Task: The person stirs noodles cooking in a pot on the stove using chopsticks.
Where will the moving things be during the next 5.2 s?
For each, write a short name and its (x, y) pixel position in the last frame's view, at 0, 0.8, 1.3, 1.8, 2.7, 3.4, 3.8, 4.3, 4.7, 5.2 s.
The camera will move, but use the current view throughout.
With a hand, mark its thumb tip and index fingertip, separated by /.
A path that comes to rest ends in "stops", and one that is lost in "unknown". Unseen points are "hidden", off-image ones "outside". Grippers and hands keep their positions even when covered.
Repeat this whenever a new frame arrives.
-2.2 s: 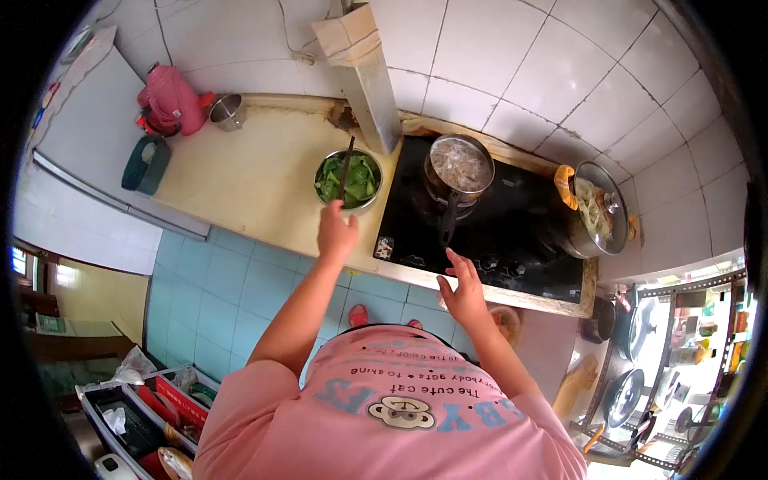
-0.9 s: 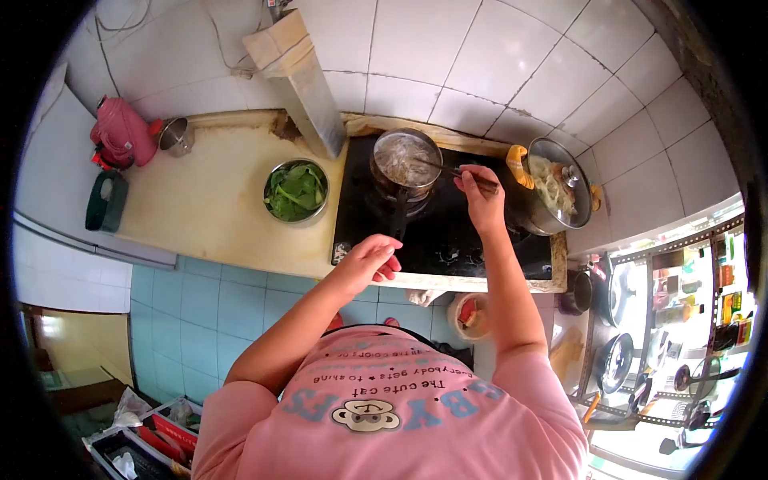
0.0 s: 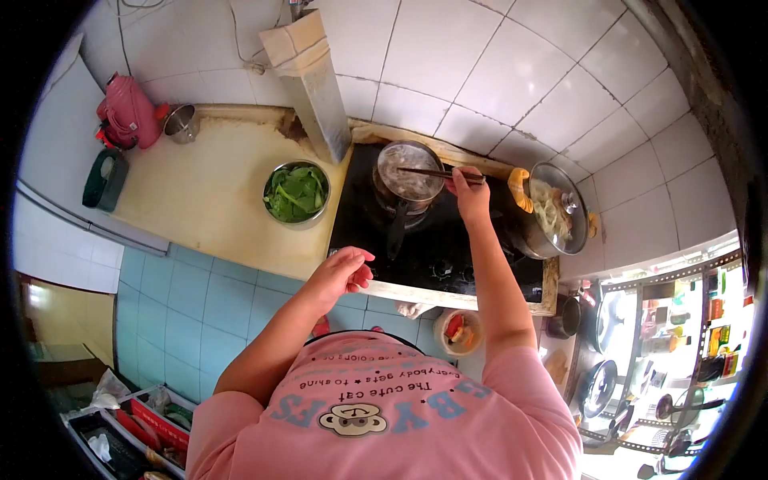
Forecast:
pair of dark chopsticks: (439, 174) (427, 172) (421, 152) (444, 167) (452, 177) (427, 230) (421, 230) (420, 232) (421, 234) (424, 240)
left hand: (361, 256)/(371, 261) (360, 261)/(371, 265) (359, 259)/(369, 264) (398, 275)/(406, 243) (395, 262)/(402, 246) stops
right hand: (456, 171)/(452, 171) (441, 175)/(441, 172) (430, 150)/(433, 151) (454, 160)/(457, 165) (466, 175)/(466, 176) (429, 257)/(430, 244) (424, 261)/(423, 248) (424, 264)/(421, 251) (425, 270)/(423, 257) (424, 272)/(421, 258)

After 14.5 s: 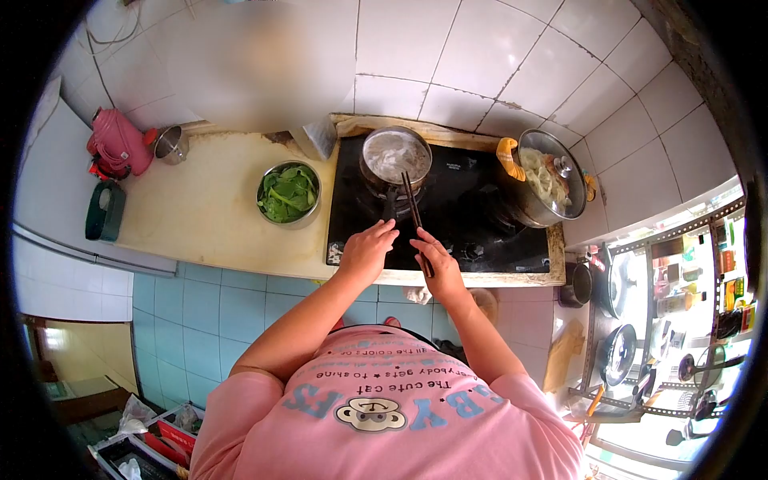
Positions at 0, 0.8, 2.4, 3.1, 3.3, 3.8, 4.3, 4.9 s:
pair of dark chopsticks: (418, 220) (417, 219) (417, 219) (436, 164) (419, 141) (428, 144) (427, 163) (404, 134)
right hand: (419, 256)/(414, 241) (419, 256)/(415, 242) (419, 256)/(414, 241) (447, 177)/(446, 169) (426, 143)/(425, 139) (432, 141)/(432, 140) (426, 156)/(429, 159) (407, 125)/(408, 129)

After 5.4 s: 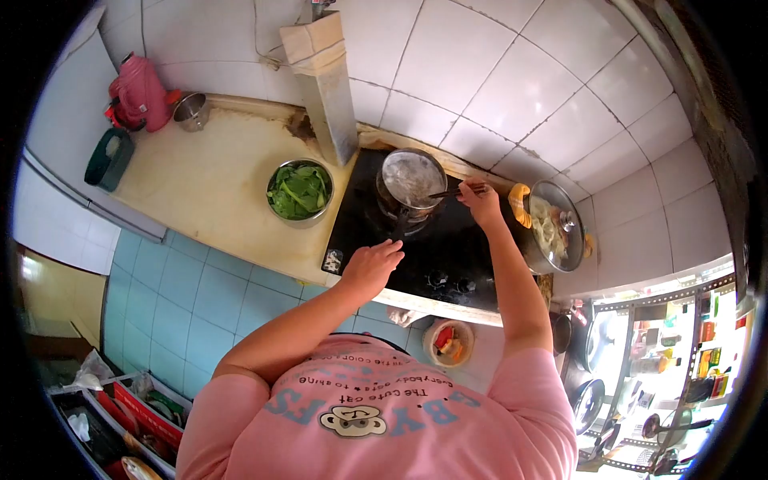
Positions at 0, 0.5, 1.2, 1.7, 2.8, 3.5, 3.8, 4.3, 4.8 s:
pair of dark chopsticks: (457, 192) (462, 194) (450, 204) (450, 205) (456, 220) (335, 224) (294, 211) (282, 185) (292, 184)
left hand: (393, 268)/(400, 254) (393, 268)/(401, 254) (394, 269)/(402, 254) (394, 268)/(402, 254) (399, 275)/(410, 251) (327, 230)/(351, 243) (301, 222)/(315, 227) (278, 209)/(274, 188) (286, 208)/(287, 188)
right hand: (463, 183)/(463, 184) (477, 196)/(474, 195) (460, 213)/(461, 207) (458, 219)/(458, 212) (457, 239)/(458, 230) (338, 267)/(326, 247) (302, 268)/(291, 249) (323, 299)/(324, 276) (328, 295)/(332, 274)

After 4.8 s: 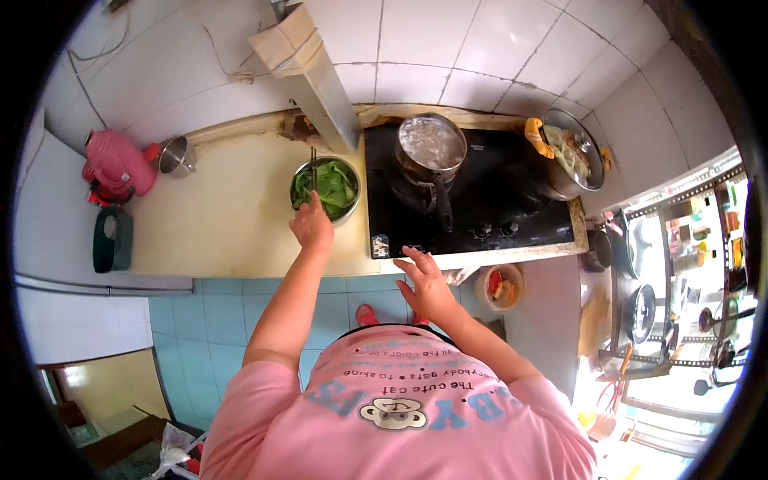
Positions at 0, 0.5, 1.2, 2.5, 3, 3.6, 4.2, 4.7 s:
left hand: (320, 214)/(313, 193) (328, 215)/(315, 192) (389, 239)/(401, 229) (467, 235)/(474, 263) (467, 237)/(471, 264) (445, 219)/(432, 216) (452, 219)/(455, 212) (450, 219)/(453, 212)
right hand: (402, 283)/(400, 261) (403, 281)/(401, 260) (406, 255)/(394, 246) (459, 308)/(468, 259) (454, 312)/(464, 261) (497, 251)/(498, 241) (489, 230)/(499, 224) (483, 230)/(493, 224)

